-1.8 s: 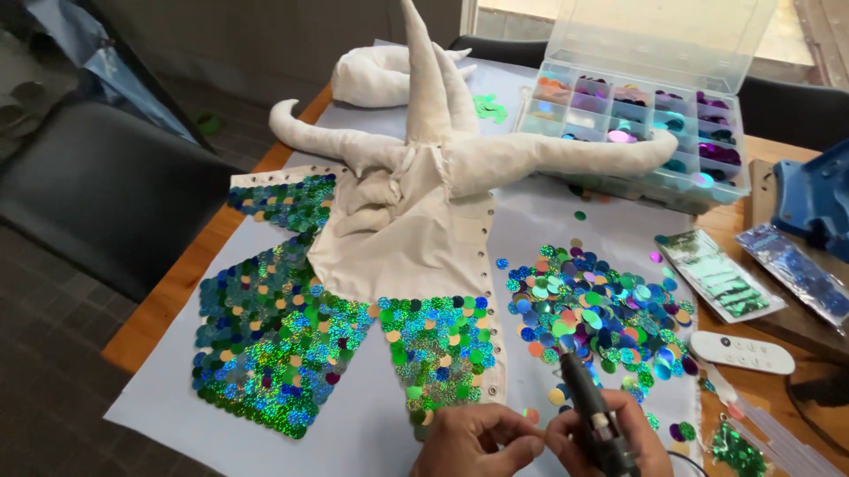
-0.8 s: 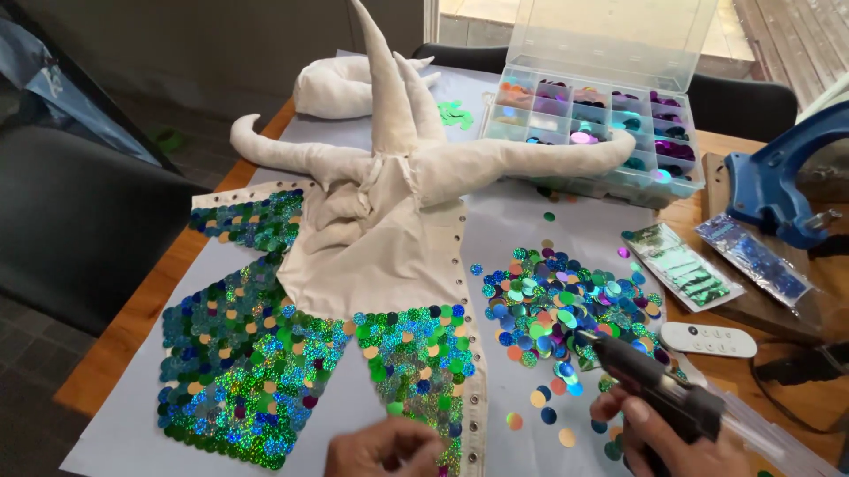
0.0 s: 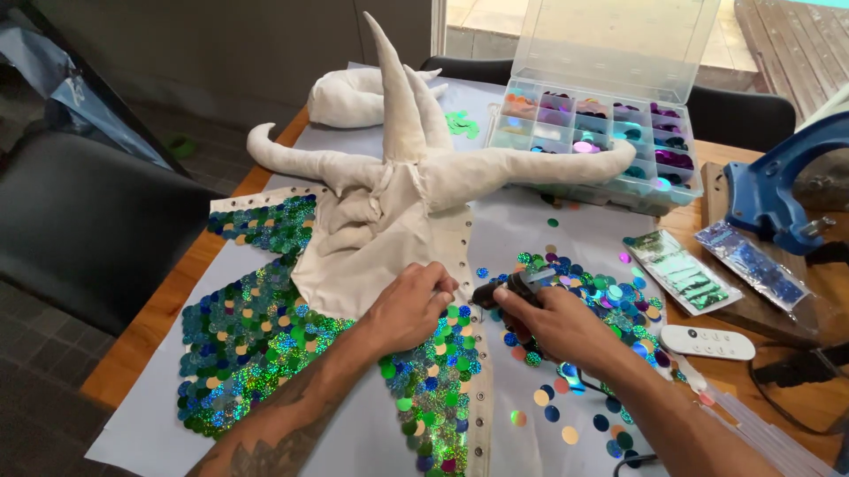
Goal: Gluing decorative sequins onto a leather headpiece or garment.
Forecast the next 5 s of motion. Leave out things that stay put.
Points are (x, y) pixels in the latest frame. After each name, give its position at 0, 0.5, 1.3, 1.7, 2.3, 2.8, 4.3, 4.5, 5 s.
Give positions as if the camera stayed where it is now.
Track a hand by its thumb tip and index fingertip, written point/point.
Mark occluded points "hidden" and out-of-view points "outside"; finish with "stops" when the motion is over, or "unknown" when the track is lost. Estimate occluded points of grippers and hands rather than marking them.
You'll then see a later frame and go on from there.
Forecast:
black hot glue gun: (511, 290) (499, 284) (506, 284) (518, 288) (516, 289) (517, 291) (669, 323) stops
left hand: (447, 295)/(445, 290) (451, 296)/(448, 293) (506, 258)/(510, 251) (526, 271)/(534, 263) (522, 273)/(533, 263) (521, 272)/(531, 264) (457, 296)/(447, 295) stops
right hand: (499, 295)/(511, 330) (489, 289)/(512, 325) (488, 294)/(521, 330) (496, 294)/(514, 320) (493, 298)/(516, 324) (493, 300)/(515, 323) (674, 323)/(641, 353) (673, 326)/(640, 354) (668, 329)/(638, 356)

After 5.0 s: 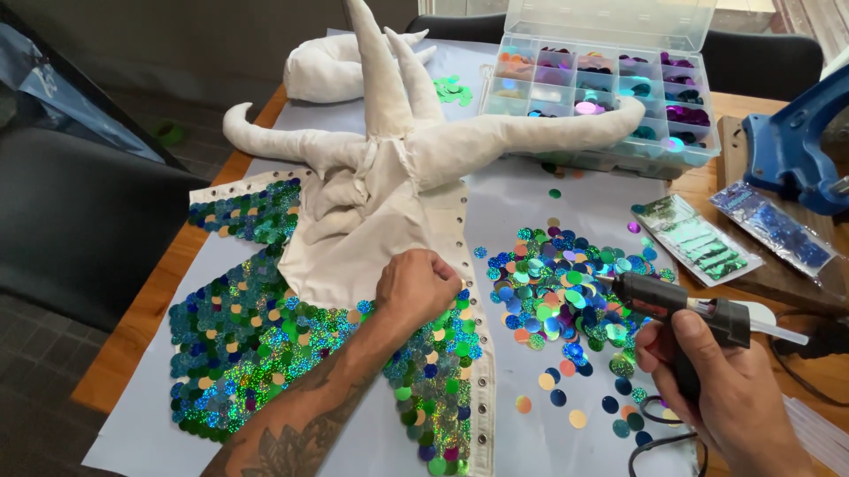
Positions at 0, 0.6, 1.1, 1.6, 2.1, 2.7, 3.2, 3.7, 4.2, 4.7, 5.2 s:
black hot glue gun: (682, 309) (718, 307) (723, 311) (724, 312) (719, 302) (697, 300) (670, 306) (663, 312) (661, 314) (573, 300) (487, 268)
teal glitter sequin: hidden hidden hidden hidden hidden hidden hidden (497, 263) (505, 260) (456, 272) (443, 282)
left hand: (455, 281)/(447, 281) (432, 270)/(438, 265) (432, 303)/(463, 289) (433, 309)/(464, 287) (432, 301)/(456, 282) (487, 283)/(497, 269) (488, 266)/(491, 250) (489, 265)/(492, 253) (501, 273)/(502, 256) (447, 272)/(443, 267) (434, 280)/(431, 276)
right hand: (685, 312)/(651, 340) (724, 312)/(674, 335) (728, 314)/(679, 321) (727, 313)/(679, 322) (726, 307)/(677, 329) (706, 307)/(662, 323) (674, 312)/(637, 335) (668, 320)/(635, 343) (662, 324)/(632, 344) (555, 306)/(580, 344) (473, 276)/(503, 302)

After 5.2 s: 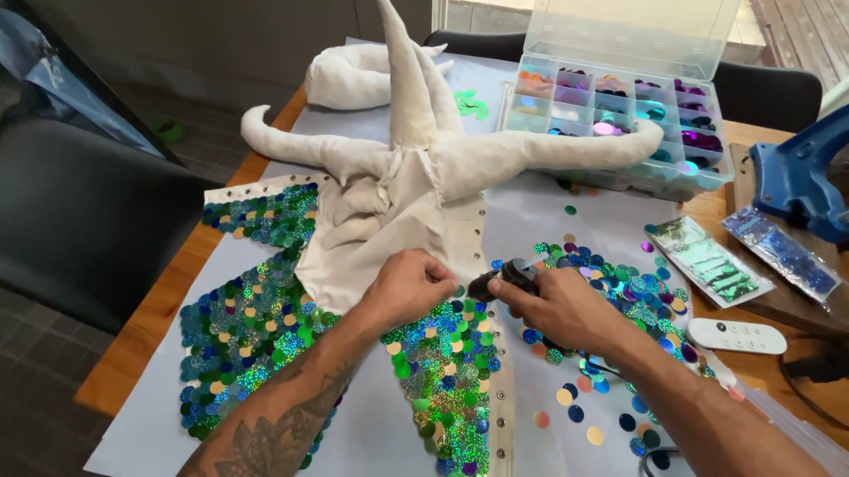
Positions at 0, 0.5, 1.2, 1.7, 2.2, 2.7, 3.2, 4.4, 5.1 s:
black hot glue gun: (508, 278) (506, 279) (506, 280) (505, 280) (513, 277) (577, 281) (599, 287) (713, 342) (700, 347)
left hand: (452, 287)/(448, 283) (452, 288)/(447, 286) (452, 287)/(447, 286) (451, 288)/(447, 286) (453, 288)/(448, 286) (459, 289)/(450, 287) (462, 287)/(450, 288) (446, 294)/(476, 280) (510, 288)/(514, 269)
right hand: (495, 285)/(521, 312) (495, 289)/(534, 316) (493, 290)/(529, 316) (493, 291)/(535, 322) (500, 289)/(525, 316) (564, 283)/(574, 336) (592, 288)/(583, 330) (725, 343)/(681, 339) (706, 351)/(663, 359)

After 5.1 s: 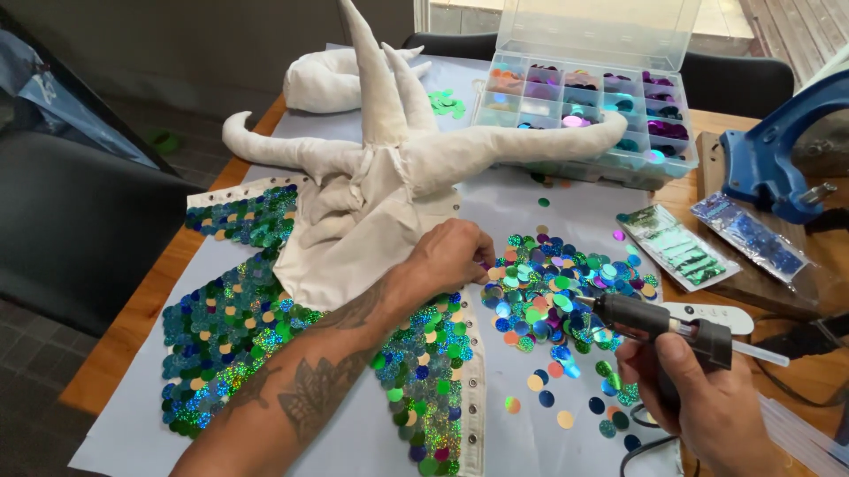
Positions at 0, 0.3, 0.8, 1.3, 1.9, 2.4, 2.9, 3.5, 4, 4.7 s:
black hot glue gun: (663, 327) (624, 313) (481, 275) (466, 272) (459, 274) (462, 273) (628, 284) (678, 322) (692, 325) (697, 329)
purple sequin: (486, 265) (473, 258) (418, 282) (420, 285) (419, 285) (419, 285) (427, 291) stops
left hand: (483, 280)/(488, 261) (471, 266)/(476, 249) (412, 282)/(408, 278) (413, 283)/(411, 282) (414, 283)/(409, 283) (416, 282)/(409, 282) (420, 286)/(413, 286) (425, 284)/(417, 287) (406, 270)/(401, 267) (388, 315)/(426, 295)
right hand: (666, 331)/(630, 341) (630, 313)/(609, 344) (467, 284)/(495, 317) (451, 280)/(491, 306) (443, 287)/(483, 304) (448, 287)/(493, 305) (656, 275)/(597, 314) (700, 319)/(647, 350) (717, 328)/(652, 355) (720, 332)/(664, 355)

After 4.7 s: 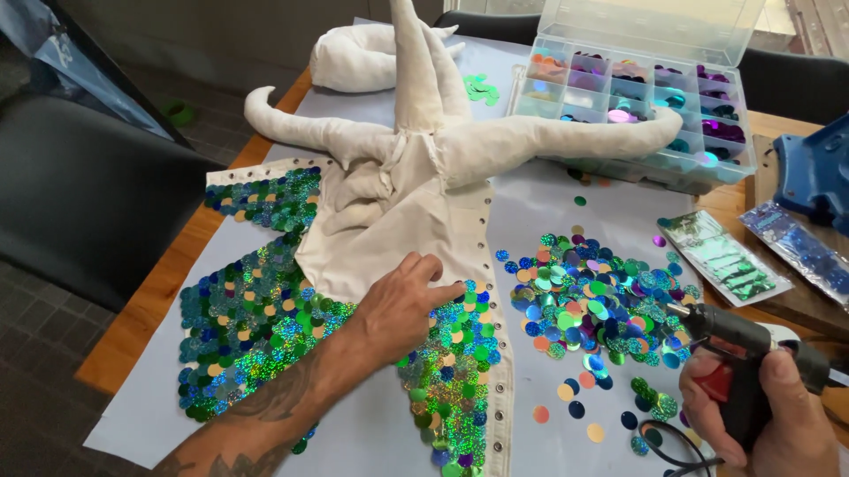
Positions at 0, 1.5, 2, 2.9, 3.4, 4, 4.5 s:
black hot glue gun: (751, 347) (746, 352) (619, 312) (538, 247) (607, 265) (490, 275) (484, 271)
green sequin: hidden hidden (465, 268) (453, 263) (524, 266) (429, 280) (434, 280)
left hand: (420, 308)/(460, 290) (538, 268)/(543, 262) (459, 265)/(458, 258) (450, 269)/(450, 266) (515, 269)/(511, 266) (422, 284)/(424, 277) (428, 281)/(429, 269)
right hand: (780, 354)/(709, 371) (775, 355)/(692, 362) (608, 315)/(620, 359) (527, 253)/(551, 292) (599, 267)/(601, 305) (472, 283)/(497, 303) (472, 279)/(514, 304)

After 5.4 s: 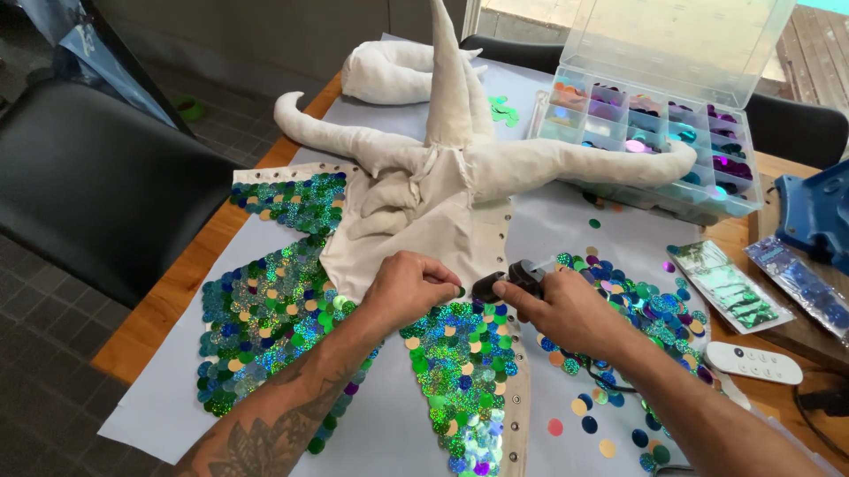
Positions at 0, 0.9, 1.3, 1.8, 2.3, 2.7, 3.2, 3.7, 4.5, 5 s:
black hot glue gun: (511, 281) (591, 298) (629, 315) (681, 327) (754, 390) (765, 392) (753, 391) (632, 354) (498, 283) (498, 283)
blue-green glitter sequin: hidden hidden hidden hidden hidden hidden hidden (460, 248) (446, 288) (447, 289)
left hand: (455, 292)/(453, 286) (461, 296)/(450, 292) (460, 291)/(454, 292) (457, 278)/(449, 279) (444, 316)/(467, 306) (442, 306)/(469, 301) (513, 272)/(525, 264) (468, 262)/(471, 257) (440, 288)/(441, 282) (441, 288)/(440, 281)
right hand: (498, 287)/(520, 306) (584, 305)/(595, 347) (616, 318)/(607, 344) (677, 336)/(662, 357) (753, 391)/(720, 393) (770, 394)/(737, 384) (753, 398)/(721, 389) (621, 363)/(627, 391) (487, 293)/(518, 318) (486, 295)/(525, 322)

